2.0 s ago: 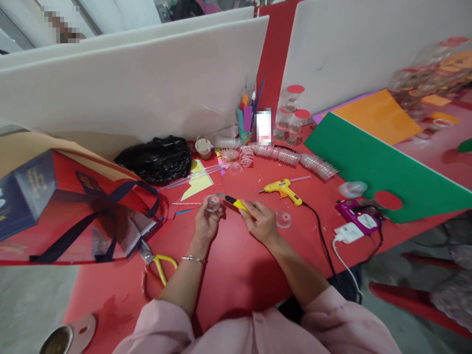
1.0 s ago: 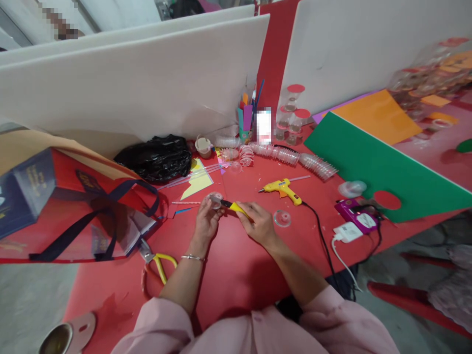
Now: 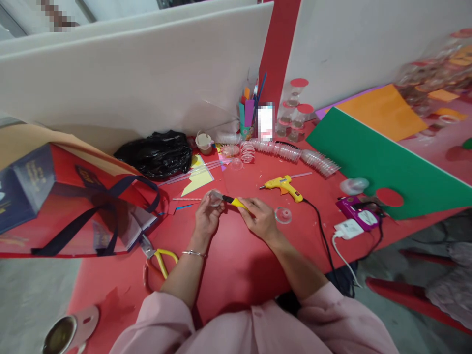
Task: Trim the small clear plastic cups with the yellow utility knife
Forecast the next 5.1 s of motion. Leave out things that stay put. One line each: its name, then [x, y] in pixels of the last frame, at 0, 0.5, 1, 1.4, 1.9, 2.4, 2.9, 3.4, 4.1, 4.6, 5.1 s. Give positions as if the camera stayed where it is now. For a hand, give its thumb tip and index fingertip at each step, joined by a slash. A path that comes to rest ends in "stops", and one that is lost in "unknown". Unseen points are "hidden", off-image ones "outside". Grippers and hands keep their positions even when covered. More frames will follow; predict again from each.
yellow utility knife: [236, 203] [239, 200] [240, 199] [241, 198] [237, 204] [237, 204] [241, 198] [239, 203] [237, 204] [243, 196] [237, 203]

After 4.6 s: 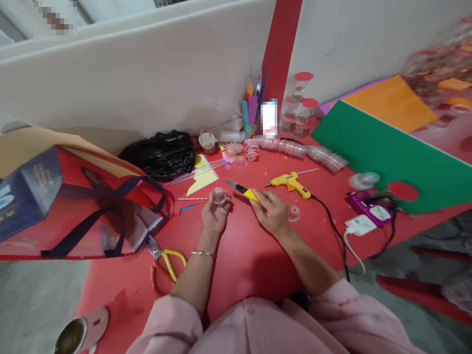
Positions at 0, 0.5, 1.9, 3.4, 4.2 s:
yellow utility knife: [249, 194] [243, 202] stops

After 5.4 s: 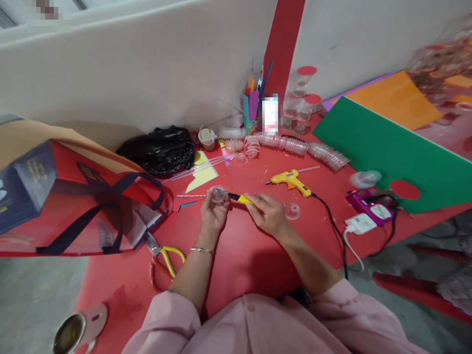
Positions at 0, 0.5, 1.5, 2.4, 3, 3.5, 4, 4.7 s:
yellow utility knife: [243, 200] [245, 198] [246, 197] [252, 201] [253, 203] [253, 203] [251, 198] [240, 192]
left hand: [210, 190]/[218, 189] [223, 195]/[224, 188] [220, 193]/[216, 186] [217, 192]/[224, 190] [213, 190]/[220, 191] [213, 189]/[221, 190] [212, 190]/[219, 191] [217, 190]/[219, 185]
right hand: [249, 205]/[245, 195] [252, 204]/[247, 192] [251, 204]/[248, 193] [267, 214]/[267, 212] [349, 227]/[353, 235] [348, 224]/[355, 237] [251, 207]/[259, 204] [242, 199]/[244, 190]

